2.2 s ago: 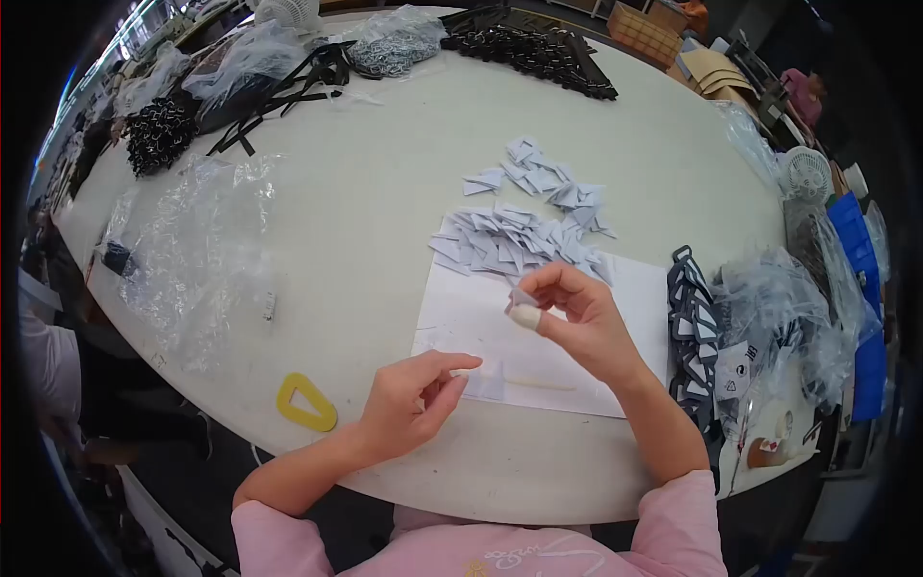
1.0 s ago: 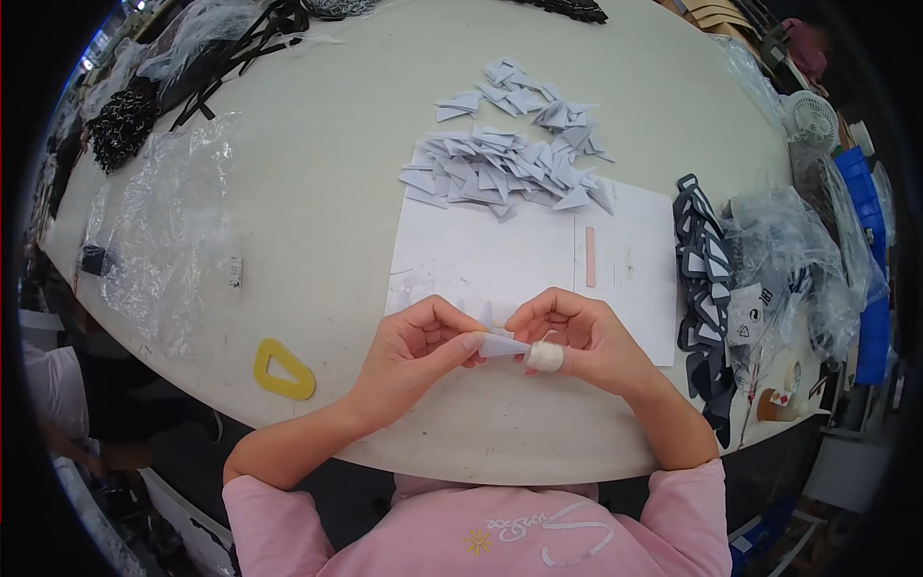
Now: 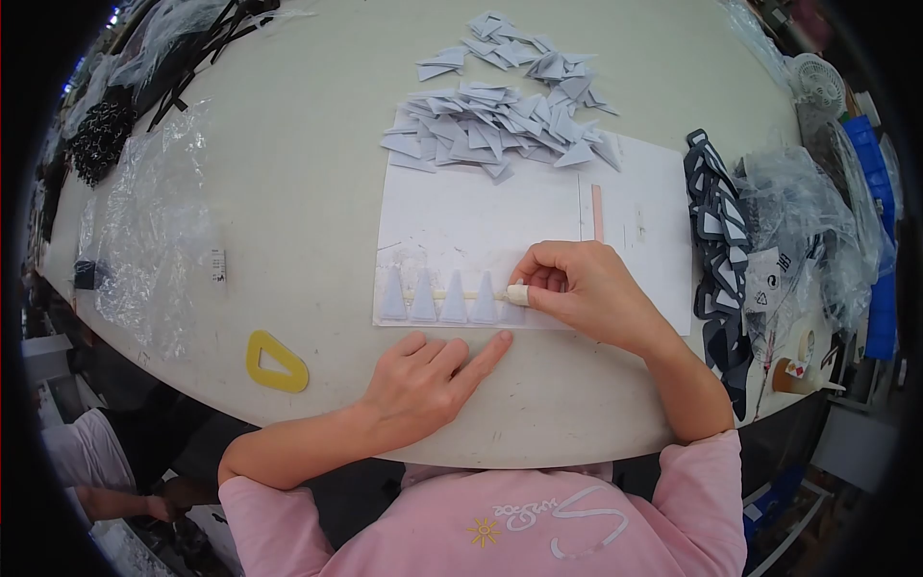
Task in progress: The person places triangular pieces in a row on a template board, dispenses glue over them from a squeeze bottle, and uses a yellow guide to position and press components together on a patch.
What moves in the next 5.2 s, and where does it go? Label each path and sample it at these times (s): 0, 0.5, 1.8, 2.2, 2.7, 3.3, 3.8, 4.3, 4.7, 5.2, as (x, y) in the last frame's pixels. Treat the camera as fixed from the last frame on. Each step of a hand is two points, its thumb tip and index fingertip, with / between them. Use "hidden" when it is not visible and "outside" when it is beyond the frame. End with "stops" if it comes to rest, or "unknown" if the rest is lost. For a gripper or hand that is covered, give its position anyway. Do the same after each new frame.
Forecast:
pale blue-gray triangular piece: hidden hidden hidden hidden (541, 110) (504, 262) (579, 218) (574, 224) (554, 228) (541, 229)
left hand: (460, 368)/(504, 336) (462, 359)/(510, 324) (476, 381)/(527, 363) (469, 368)/(513, 352) (451, 241)/(477, 226) (493, 283)/(498, 269) (526, 221)/(543, 187) (506, 187)/(519, 173) (533, 226)/(549, 213) (460, 233)/(460, 225)
right hand: (515, 294)/(523, 291) (518, 293)/(521, 288) (522, 191)/(501, 166) (485, 140)/(480, 131) (544, 118)/(523, 101) (540, 304)/(521, 275) (593, 204)/(587, 208) (583, 216)/(582, 218) (569, 225)/(564, 229) (563, 225)/(560, 229)

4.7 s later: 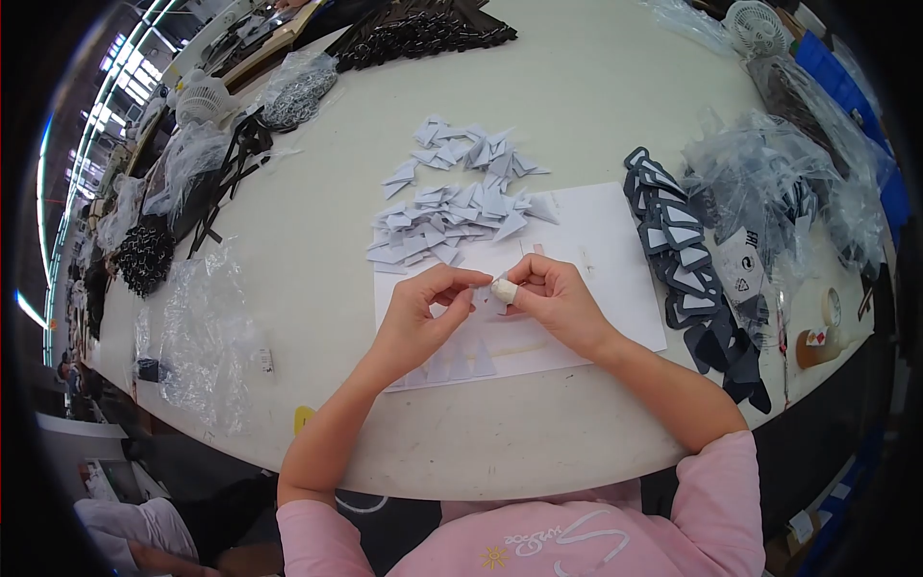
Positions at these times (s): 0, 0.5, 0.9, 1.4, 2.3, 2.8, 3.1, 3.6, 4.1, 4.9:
pale blue-gray triangular piece: (490, 293) (484, 295) (485, 294) (485, 296) (500, 373) (509, 364) (505, 356) stops
left hand: (472, 296)/(485, 283) (420, 314)/(421, 308) (224, 473)/(223, 467) (276, 501)/(283, 509) (494, 390)/(498, 392) (491, 419)/(503, 394) (492, 426)/(509, 386) (497, 413)/(510, 373) stops
right hand: (499, 287)/(501, 291) (498, 289)/(500, 292) (496, 289)/(502, 293) (493, 289)/(498, 293) (496, 356)/(495, 355) (514, 352)/(518, 344) (511, 339)/(513, 334) (514, 339)/(514, 335) (511, 338)/(514, 334) (520, 333)/(512, 325)

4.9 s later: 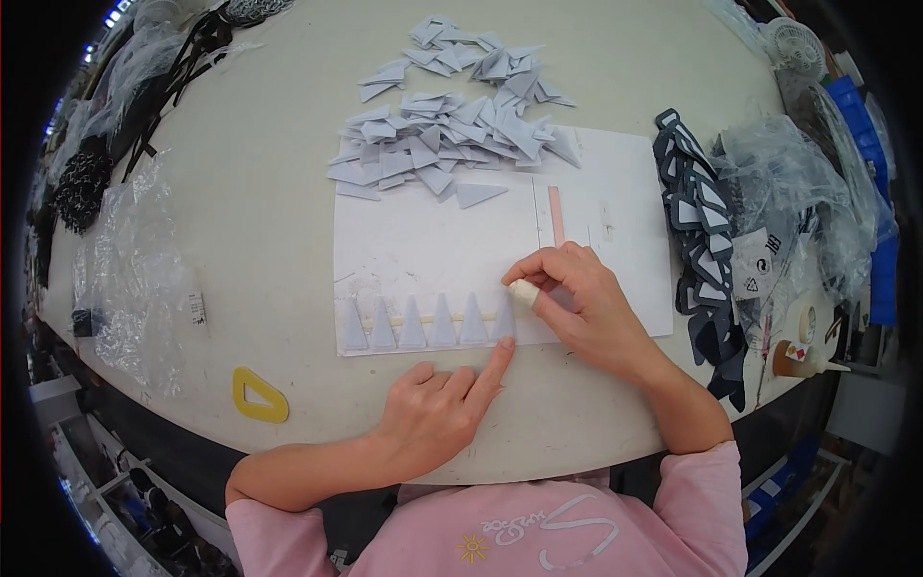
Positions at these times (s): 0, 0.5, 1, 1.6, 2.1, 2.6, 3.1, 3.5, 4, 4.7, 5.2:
pale blue-gray triangular piece: (479, 195) (479, 195) (479, 195) (485, 190) (510, 350) (544, 338) (534, 323) stops
left hand: (483, 387)/(508, 343) (483, 392)/(506, 350) (463, 422)/(512, 407) (456, 395)/(494, 376) (491, 370)/(490, 371) (504, 401)/(528, 375) (504, 396)/(535, 357) (507, 387)/(540, 343) stops
right hand: (527, 297)/(518, 287) (556, 333)/(507, 308) (527, 232)/(500, 199) (501, 217)/(495, 189) (553, 365)/(548, 343) (558, 328)/(557, 322) (543, 298)/(548, 296) (543, 294)/(547, 294) (543, 295)/(547, 294) (581, 319)/(551, 301) (577, 337)/(544, 321)

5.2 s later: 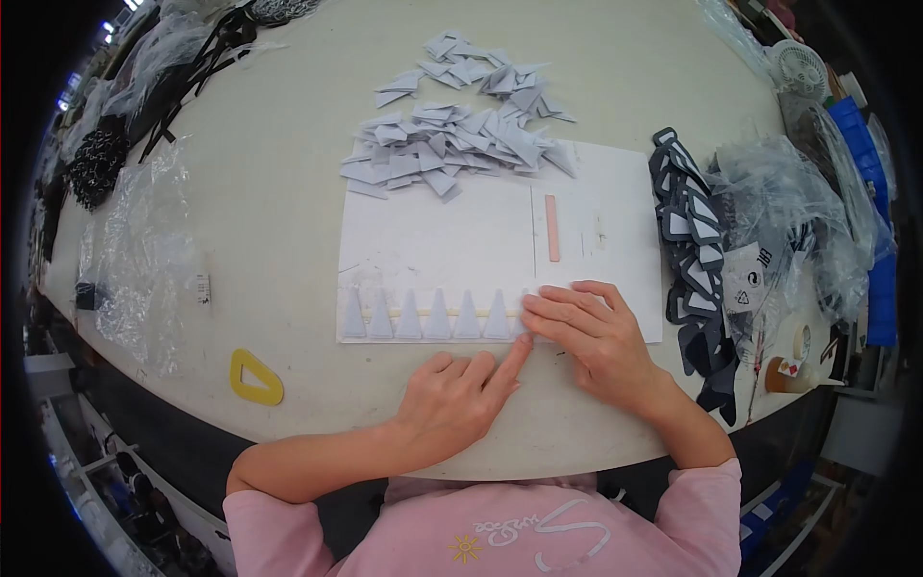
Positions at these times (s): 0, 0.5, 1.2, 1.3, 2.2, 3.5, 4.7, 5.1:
amber glue squeeze bottle: (786, 375) (786, 375) (786, 375) (785, 375) (602, 262) (549, 211) (554, 234) (547, 241)
left hand: (502, 381)/(527, 339) (492, 402)/(535, 386) (312, 249)/(297, 213) (325, 245)/(308, 210) (337, 256)/(318, 204) (370, 282)/(382, 257) (459, 320)/(509, 312) (460, 323)/(508, 311)
right hand: (566, 338)/(535, 319) (600, 301)/(571, 275) (797, 384)/(798, 379) (788, 367)/(797, 366) (670, 248)/(662, 197) (571, 126)/(546, 103) (548, 238)/(539, 148) (539, 263)/(521, 154)

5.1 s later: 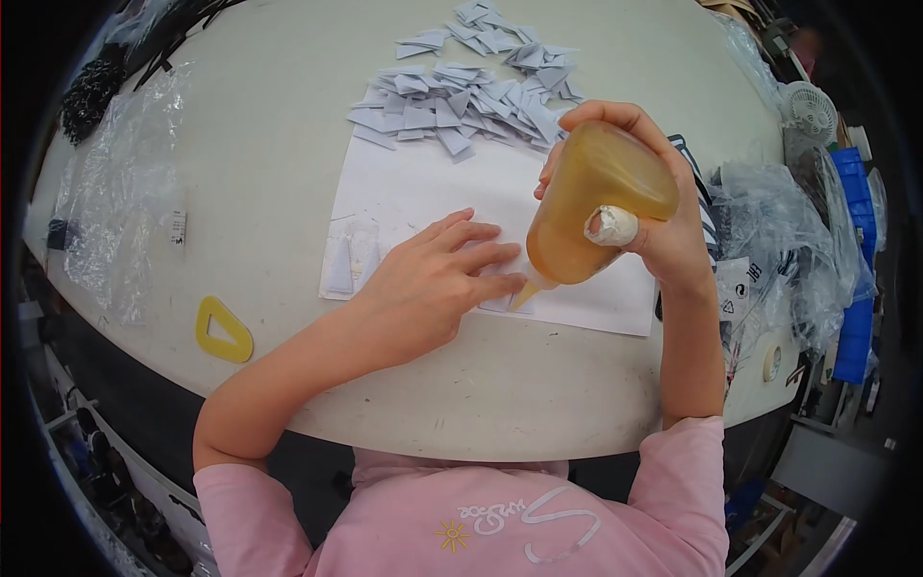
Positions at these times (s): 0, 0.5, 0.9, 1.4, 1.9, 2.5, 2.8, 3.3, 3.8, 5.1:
amber glue squeeze bottle: (597, 206) (592, 209) (591, 208) (602, 209) (613, 207) (593, 193) (569, 194) (568, 194) (597, 202) (522, 181)
left hand: (457, 290)/(510, 284) (451, 292)/(502, 288) (451, 292)/(503, 286) (448, 293)/(510, 282) (453, 289)/(517, 280) (433, 279)/(485, 282) (432, 281)/(476, 284) (427, 283)/(482, 286) (427, 284)/(486, 282) (391, 282)/(448, 279)
right hand: (575, 230)/(564, 122) (578, 250)/(555, 120) (576, 247)/(554, 125) (587, 241)/(563, 128) (604, 227)/(577, 124) (582, 192)/(575, 104) (540, 205)/(541, 107) (537, 205)/(535, 111) (603, 191)/(557, 113) (487, 194)/(491, 97)

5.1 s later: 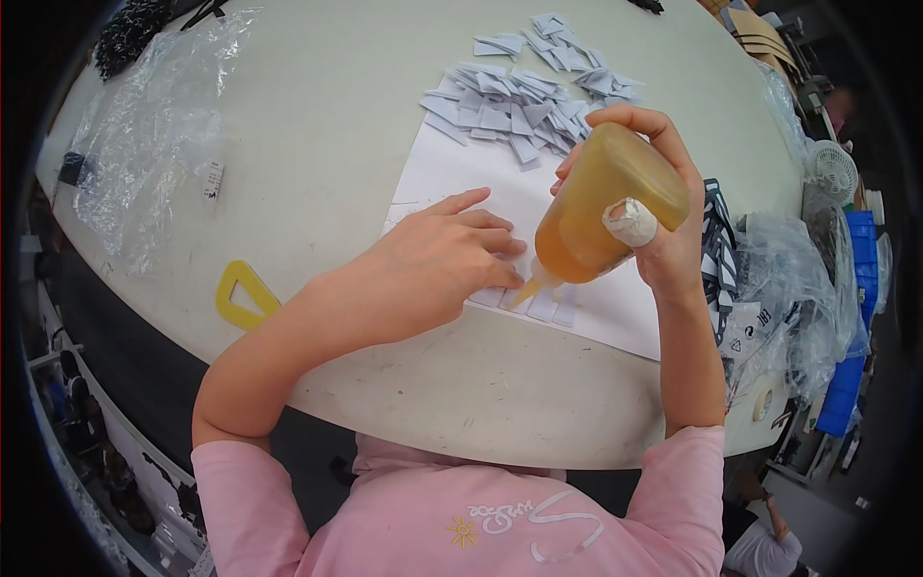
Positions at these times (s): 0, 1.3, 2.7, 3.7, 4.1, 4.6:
amber glue squeeze bottle: (607, 206) (572, 190) (535, 173) (607, 128) (496, 161) (479, 160)
left hand: (448, 277)/(505, 283) (418, 261)/(476, 264) (391, 251)/(440, 253) (403, 230)/(418, 214) (414, 245)/(421, 201) (412, 243)/(424, 195)
right hand: (592, 215)/(595, 123) (570, 196)/(568, 104) (546, 149)/(541, 85) (688, 75)/(572, 59) (508, 137)/(507, 68) (466, 144)/(481, 68)

